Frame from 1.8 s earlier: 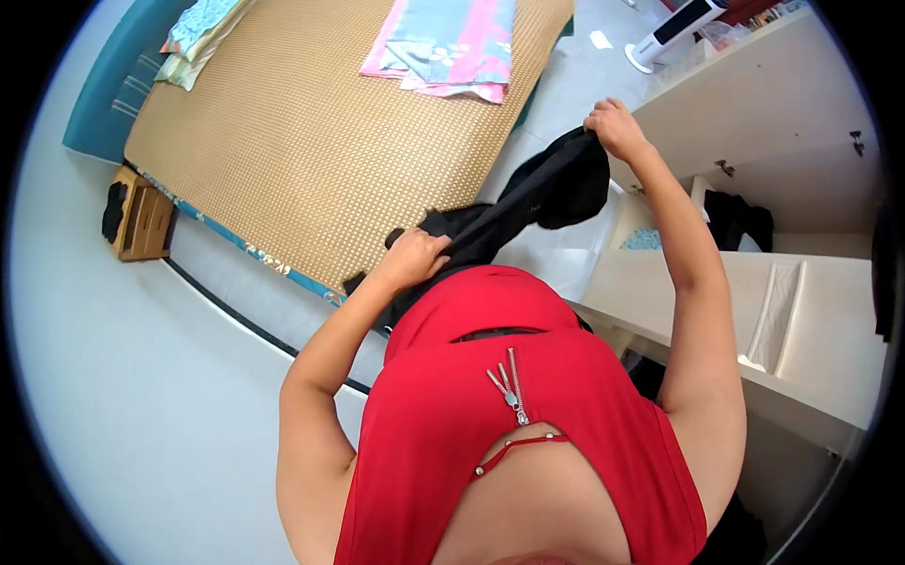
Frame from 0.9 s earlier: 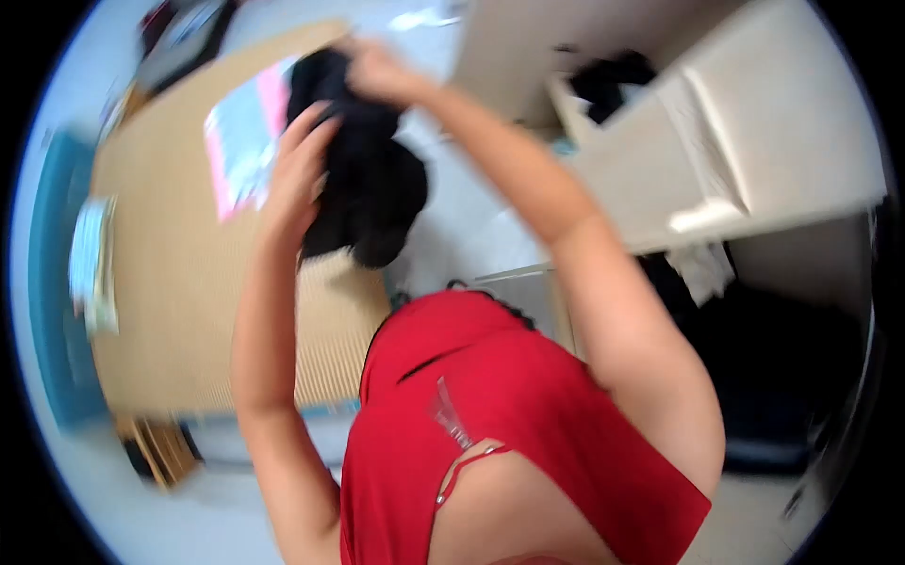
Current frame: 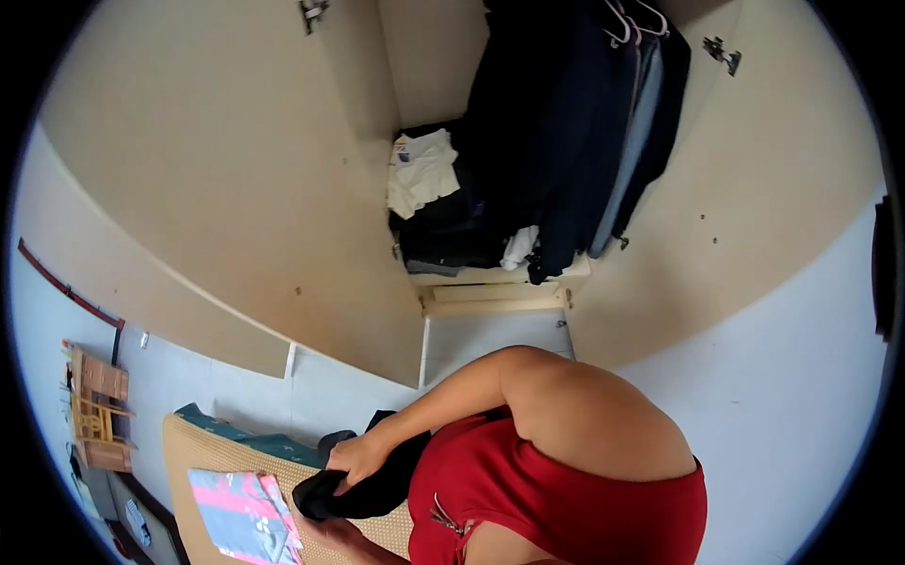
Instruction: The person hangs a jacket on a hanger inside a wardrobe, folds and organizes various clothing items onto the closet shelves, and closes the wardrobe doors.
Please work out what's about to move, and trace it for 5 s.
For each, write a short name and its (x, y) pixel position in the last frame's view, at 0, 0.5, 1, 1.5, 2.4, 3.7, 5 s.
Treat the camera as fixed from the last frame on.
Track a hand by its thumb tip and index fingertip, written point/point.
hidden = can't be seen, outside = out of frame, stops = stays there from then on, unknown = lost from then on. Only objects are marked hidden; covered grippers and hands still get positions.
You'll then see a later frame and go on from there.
black collared shirt jacket: (375, 480) (514, 379) (547, 343) (467, 399) (451, 378) (445, 378) (540, 282)
pale pink plastic hanger: (618, 24) (618, 24) (623, 13) (597, 5) (607, 168) (485, 322) (573, 292)
left hand: (311, 504)/(308, 482) (464, 401)/(453, 380) (488, 347)/(493, 333) (436, 399)/(438, 387) (395, 353)/(390, 351) (378, 288)/(360, 285) (452, 379)/(443, 357)
right hand: (341, 498)/(341, 481) (520, 364)/(495, 358) (618, 40)/(628, 29) (599, 18)/(598, 23) (590, 235)/(595, 228) (540, 351)/(522, 336) (592, 260)/(597, 239)

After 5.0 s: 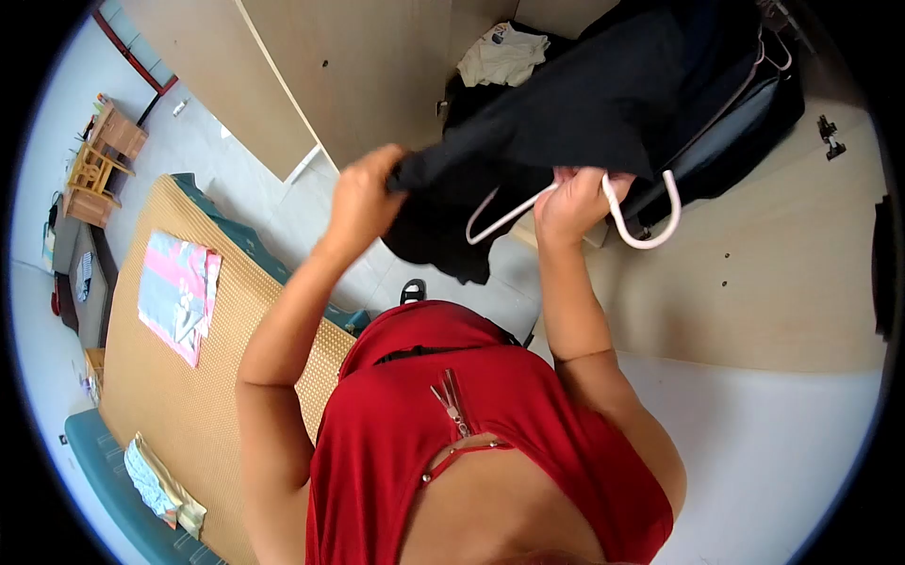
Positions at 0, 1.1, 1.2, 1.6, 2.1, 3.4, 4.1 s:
black collared shirt jacket: (530, 134) (473, 118) (473, 114) (448, 152) (470, 141) (410, 170) (419, 165)
pale pink plastic hanger: (566, 191) (635, 38) (641, 31) (604, 77) (610, 68) (398, 103) (381, 83)
left hand: (400, 188)/(403, 160) (348, 139)/(345, 121) (377, 161)/(387, 158) (279, 127)/(298, 138) (303, 148)/(297, 160) (314, 142)/(316, 125) (303, 140)/(306, 122)
right hand: (592, 144)/(608, 129) (598, 64)/(572, 47) (584, 61)/(567, 47) (594, 85)/(571, 83) (588, 64)/(592, 58) (545, 124)/(546, 106) (525, 133)/(524, 144)

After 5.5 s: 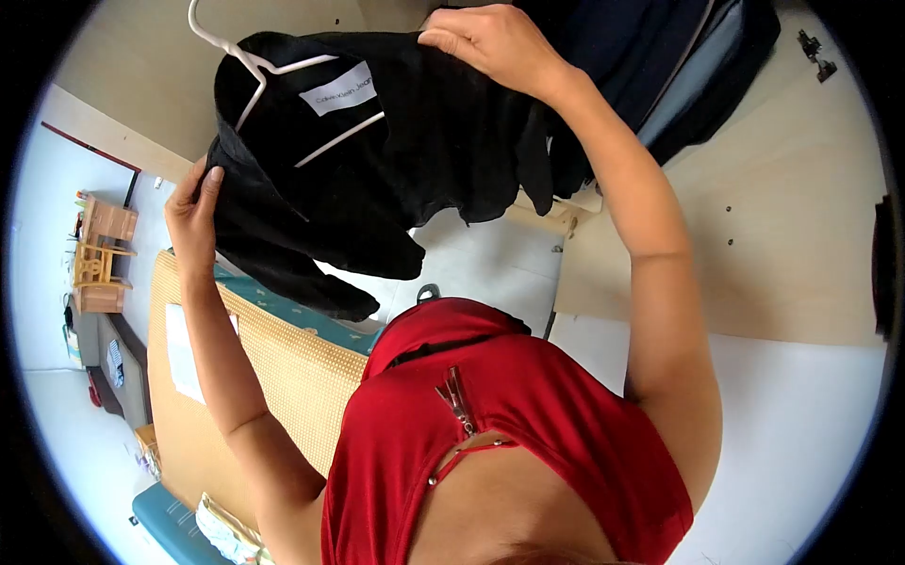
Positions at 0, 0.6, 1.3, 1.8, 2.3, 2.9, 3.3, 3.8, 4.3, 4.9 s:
black collared shirt jacket: (375, 162) (418, 123) (445, 115) (469, 111) (438, 153) (441, 132) (457, 102) (482, 81) (424, 108) (379, 48)
pale pink plastic hanger: (276, 78) outside outside (479, 12) (399, 44) (429, 22) (450, 13) (480, 3) outside outside
left hand: (217, 171)/(215, 156) (230, 141)/(228, 126) (421, 100)/(423, 97) (329, 116)/(301, 100) (330, 103)/(320, 89) (343, 88)/(339, 85) (336, 73)/(333, 67) (337, 90)/(334, 73) (268, 130)/(265, 108) (225, 153)/(217, 144)
right hand: (425, 46)/(433, 41) outside outside outside (570, 34)/(596, 32) (554, 55)/(578, 57) (541, 48)/(547, 44) (537, 50)/(531, 15) (389, 40)/outside outside

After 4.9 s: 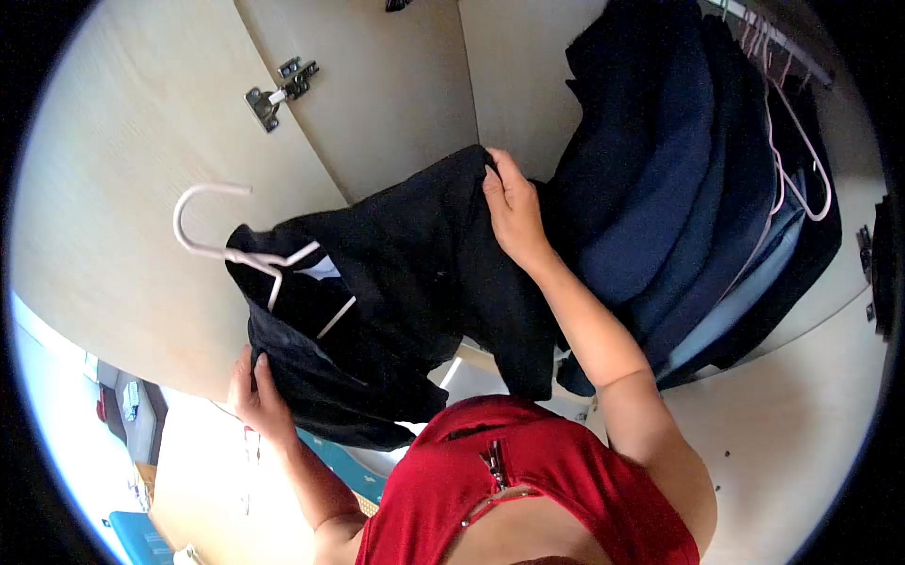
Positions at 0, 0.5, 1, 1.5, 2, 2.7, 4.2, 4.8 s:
black collared shirt jacket: (396, 304) (409, 266) (468, 141) (540, 131) (572, 99) (496, 334) stops
pale pink plastic hanger: (280, 268) (317, 222) (414, 9) outside (577, 2) stops
left hand: (256, 360)/(247, 347) (292, 326)/(291, 309) (365, 120)/(359, 99) (527, 52)/(524, 34) (549, 138)/(539, 89) unknown
right hand: (481, 173)/(476, 152) (470, 167)/(490, 120) (510, 244)/(516, 200) (537, 267)/(538, 231) (598, 264)/(610, 228) (568, 285)/(569, 258) unknown

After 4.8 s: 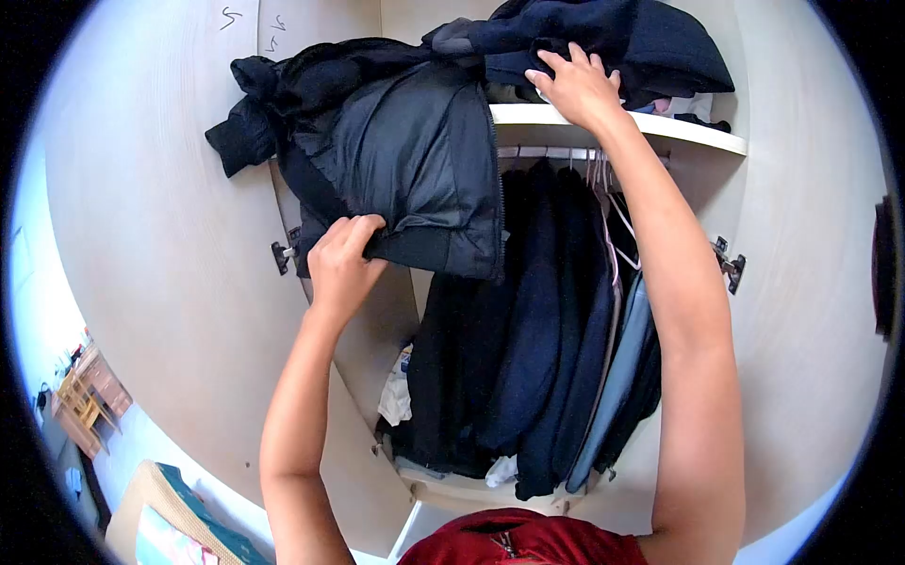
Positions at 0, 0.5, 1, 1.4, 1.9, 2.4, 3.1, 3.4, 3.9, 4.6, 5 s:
black padded jacket: (375, 148) (382, 140) (363, 134) (352, 89) (358, 79) (352, 84) stops
navy jacket with gray lining: (594, 42) (605, 48) (576, 52) (571, 71) (541, 79) (531, 80) (544, 180) (574, 281) (550, 354) (546, 464) (545, 469)
left hand: (370, 251)/(378, 222) (354, 259)/(370, 205) (335, 219)/(351, 151) (347, 113)/(365, 60) (366, 93)/(372, 68) (348, 112)/(363, 83) (320, 118)/(317, 87) (311, 164)/(297, 137) (424, 374)/(426, 352) (516, 400)/(498, 380) (474, 407)/(480, 394)
right hand: (531, 73)/(543, 50) (590, 52)/outside (687, 91)/(671, 58) (723, 221)/(723, 190) (662, 105)/(685, 13) (625, 71)/(641, 29) (624, 304)/(670, 237) (582, 425)/(617, 389) (571, 417)/(569, 402) unknown

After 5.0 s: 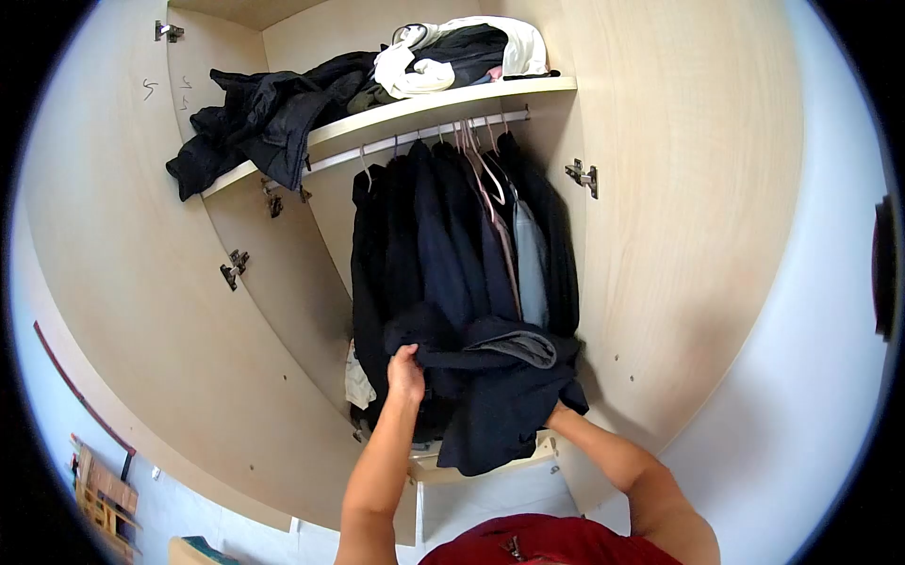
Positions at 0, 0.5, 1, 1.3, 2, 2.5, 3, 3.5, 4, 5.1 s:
navy jacket with gray lining: (495, 384) (496, 396) (497, 403) (499, 409) (478, 407) (485, 414) (503, 409) (458, 451) (446, 453) (460, 455)
left hand: (414, 345)/(417, 335) (338, 337)/(342, 323) (455, 420)/(438, 378) (480, 443)/(473, 406) (482, 427)/(478, 427) (424, 424)/(437, 417) (483, 456)/(480, 430) (399, 372)/(434, 365) (426, 392)/(456, 388) (408, 433)/(413, 420)
right hand: (510, 406)/(507, 381) (529, 401)/(529, 385) (503, 399)/(504, 402) (507, 391)/(505, 390) (490, 299)/(487, 284) (546, 286)/(540, 271) (547, 312)/(542, 294) (503, 402)/(506, 390) (485, 432)/(496, 419) (493, 425)/(485, 406)

